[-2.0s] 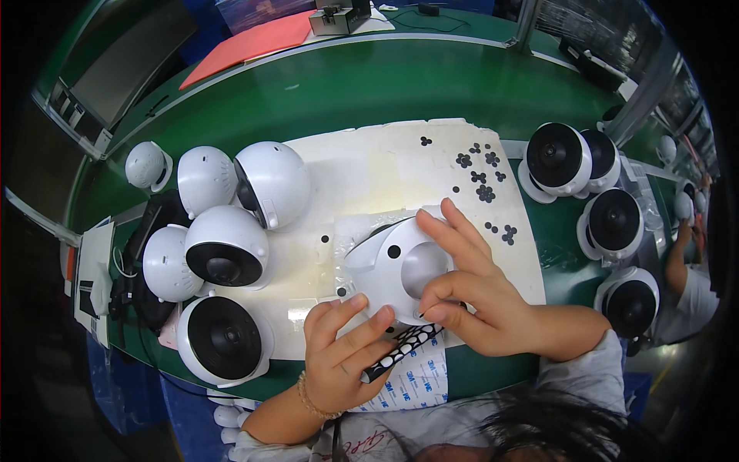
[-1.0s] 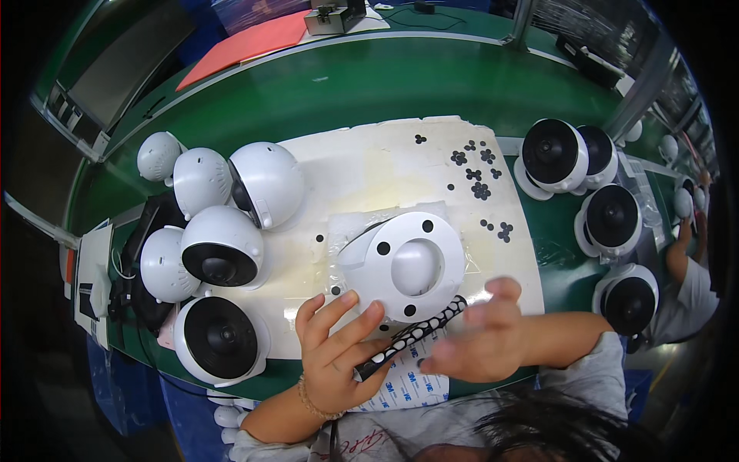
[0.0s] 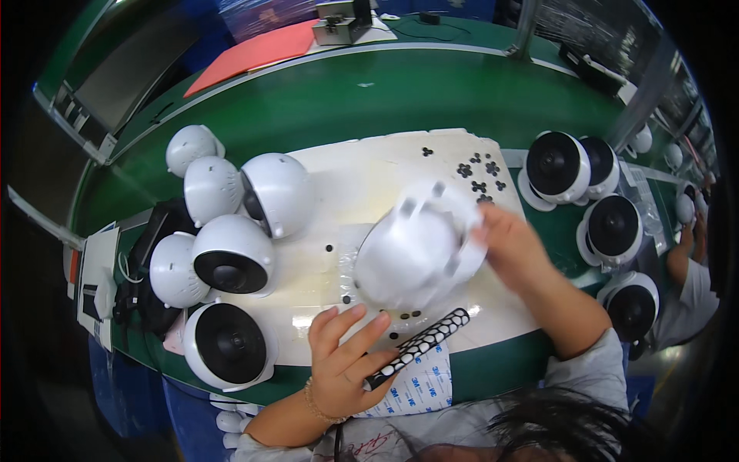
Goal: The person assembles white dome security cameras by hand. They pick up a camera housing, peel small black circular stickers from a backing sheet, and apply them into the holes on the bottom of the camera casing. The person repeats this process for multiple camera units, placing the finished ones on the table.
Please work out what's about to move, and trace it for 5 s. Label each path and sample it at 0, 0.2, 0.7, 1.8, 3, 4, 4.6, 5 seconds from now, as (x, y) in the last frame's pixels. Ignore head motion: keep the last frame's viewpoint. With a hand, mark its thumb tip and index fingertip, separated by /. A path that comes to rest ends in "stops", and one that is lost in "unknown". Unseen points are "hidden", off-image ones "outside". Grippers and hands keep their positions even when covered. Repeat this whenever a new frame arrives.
white dome security camera: (416, 246) (428, 128) (599, 115) stops
white dome security camera: (276, 194) (276, 194) (276, 194) (276, 194) (276, 194) (407, 285) (398, 282) (396, 283)
black sticker backing sheet: (417, 348) (422, 351) (420, 352) (396, 343) (403, 358) (401, 361) (404, 354) (406, 355)
left hand: (393, 369)/(391, 353) (394, 369)/(398, 352) (389, 379)/(410, 339) (381, 358)/(371, 343) (393, 365)/(400, 343) (383, 368)/(392, 352) (384, 365)/(397, 348) (382, 366)/(398, 346)
right hand: (471, 221)/(457, 226) (468, 140)/(463, 137) (341, 243)/(329, 222) (458, 333)/(466, 283) (438, 388)/(420, 384) (456, 245)/(452, 176) (427, 262)/(415, 211) (426, 269)/(404, 240)

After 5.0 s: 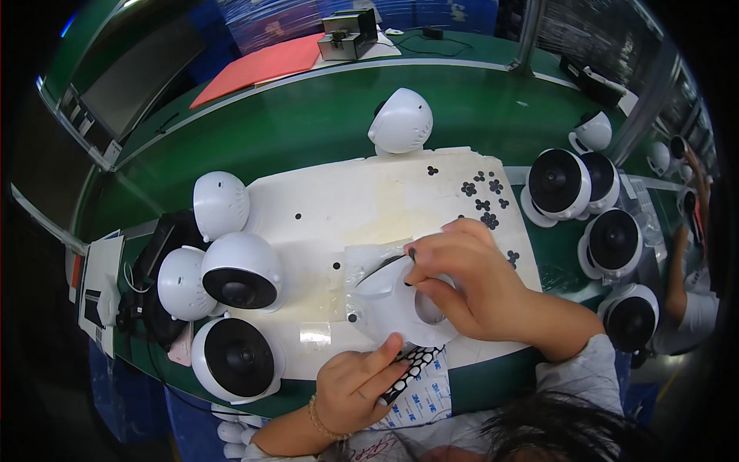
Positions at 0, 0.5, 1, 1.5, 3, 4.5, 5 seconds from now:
white dome security camera: (400, 300) (408, 293) (412, 290) (415, 291) (412, 159) (480, 113) (480, 113)
white dome security camera: (400, 122) (400, 122) (400, 122) (400, 122) (400, 122) (414, 290) (418, 296)
black sticker backing sheet: (410, 370) (415, 367) (413, 365) (409, 368) (417, 367) (406, 364) (387, 371)
left hand: (387, 381)/(402, 361) (389, 378)/(401, 359) (389, 378)/(400, 355) (391, 375)/(402, 354) (385, 387)/(394, 370) (386, 383)/(386, 362) (378, 377)/(362, 366)
right hand: (430, 288)/(409, 262) (443, 337)/(442, 331) (449, 336)/(447, 319) (436, 384)/(432, 378) (444, 166)/(435, 163) (429, 256)/(411, 238) (445, 361)/(436, 347)

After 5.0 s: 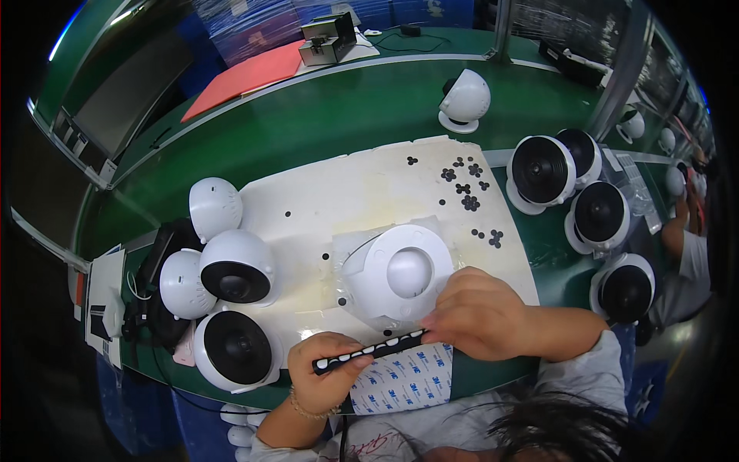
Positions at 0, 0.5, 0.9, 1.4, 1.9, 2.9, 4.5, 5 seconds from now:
white dome security camera: (397, 273) (397, 273) (397, 273) (397, 273) (397, 273) (396, 275) (379, 280) (392, 276)
black sticker backing sheet: (375, 350) (380, 344) (373, 341) (388, 343) (387, 339) (403, 349) stops
left hand: (369, 358)/(353, 347) (362, 353)/(347, 348) (368, 353)/(355, 342) (369, 358)/(360, 345) (368, 356)/(356, 343) (380, 361)/(389, 345) (375, 367)/(390, 341) (379, 359)/(390, 339)
right hand: (431, 337)/(419, 321) (438, 339)/(430, 322) (428, 333)/(419, 315) (464, 304)/(455, 293) (459, 313)/(442, 303) (437, 244)/(428, 177) (402, 279)/(398, 203) (429, 320)/(426, 311)

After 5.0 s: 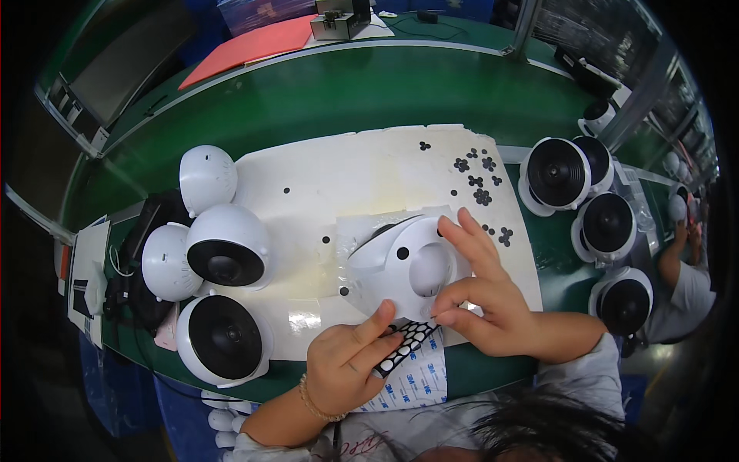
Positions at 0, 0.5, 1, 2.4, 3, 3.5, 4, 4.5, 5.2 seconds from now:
white dome security camera: (404, 268) (403, 265) (406, 265) (414, 265) (415, 267) (424, 234) (473, 89) stops
white dome security camera: (555, 174) (555, 174) (555, 174) (555, 174) (555, 174) (555, 174) (555, 174) (553, 165) (410, 261)
black sticker backing sheet: (406, 344) (404, 343) (404, 343) (407, 338) (407, 333) (416, 339) (417, 342) (421, 354) (394, 333)
left hand: (379, 355)/(395, 335) (382, 351)/(392, 331) (382, 350)/(391, 333) (379, 348)/(387, 335) (377, 347)/(382, 334) (386, 359)/(393, 343) (390, 367)/(399, 345) (388, 378)/(413, 352) (378, 349)/(368, 338)
right hand: (441, 318)/(438, 309) (433, 317)/(431, 309) (438, 321)/(430, 304) (463, 289)/(464, 284) (459, 287)/(453, 253) (465, 229)/(452, 215) (447, 140)/(450, 135) (533, 216)/(542, 197) (440, 322)/(442, 271)

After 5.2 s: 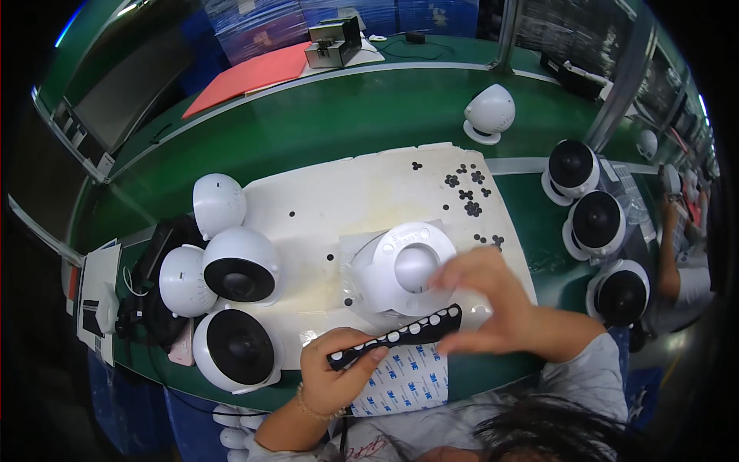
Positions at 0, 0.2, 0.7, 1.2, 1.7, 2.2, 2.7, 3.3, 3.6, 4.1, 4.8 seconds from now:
white dome security camera: (404, 269) (404, 269) (404, 269) (404, 269) (407, 275) (403, 271) (390, 277) (397, 274) (397, 273) (404, 273) (412, 269)
black sticker backing sheet: (396, 337) (388, 344) (384, 348) (380, 359) (409, 350) (403, 357) (410, 351) stops
left hand: (381, 352)/(372, 342) (382, 354)/(371, 345) (388, 352)/(377, 345) (394, 358)/(390, 344) (385, 363)/(395, 345) (385, 365)/(394, 346) (395, 368)/(397, 347) (389, 363)/(396, 343) (390, 361)/(394, 345) (390, 360)/(396, 339) (384, 361)/(393, 337)
right hand: (435, 322)/(432, 275) (433, 341)/(425, 315) (431, 346)/(420, 340) (422, 376)/(402, 378) (445, 240)/(443, 172) (447, 264)/(429, 236) (410, 273)/(402, 207) (432, 320)/(434, 312) (431, 321)/(431, 315) (436, 343)/(430, 320) (462, 294)/(457, 287)

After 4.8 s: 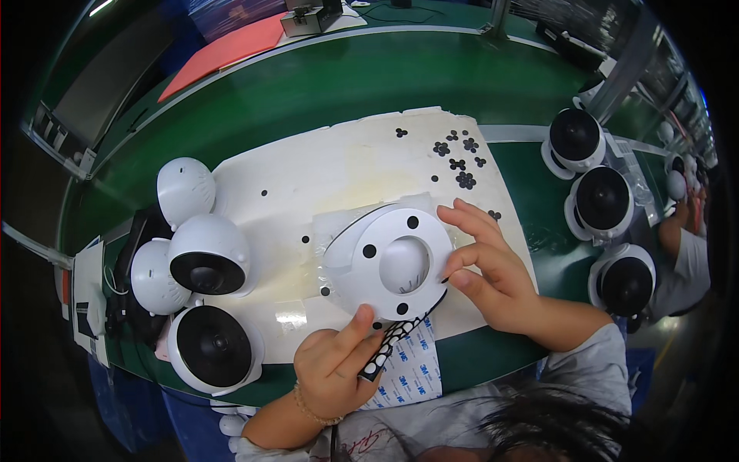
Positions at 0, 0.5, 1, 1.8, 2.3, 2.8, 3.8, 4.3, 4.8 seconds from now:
white dome security camera: (389, 262) (389, 261) (392, 165) (451, 71) stops
white dome security camera: (210, 254) (210, 254) (210, 254) (207, 252) (385, 258) stops
black sticker backing sheet: (394, 340) (394, 339) (406, 332) (421, 343) (405, 334) (376, 349) (370, 355) (369, 355) (378, 355)
left hand: (368, 356)/(376, 332) (370, 356)/(374, 333) (371, 354)/(379, 336) (391, 375)/(410, 347) (379, 356)/(381, 335) (374, 356)/(364, 342) (383, 359)/(369, 352) (376, 357)/(358, 353) (385, 359)/(371, 353)
right hand: (452, 284)/(446, 275) (453, 289)/(448, 275) (461, 134)/(443, 136) (270, 296)/(252, 280) (423, 213)/(400, 188) (427, 340)/(417, 320) (414, 352)/(395, 344) (424, 361)/(409, 378) (421, 369)/(411, 360)

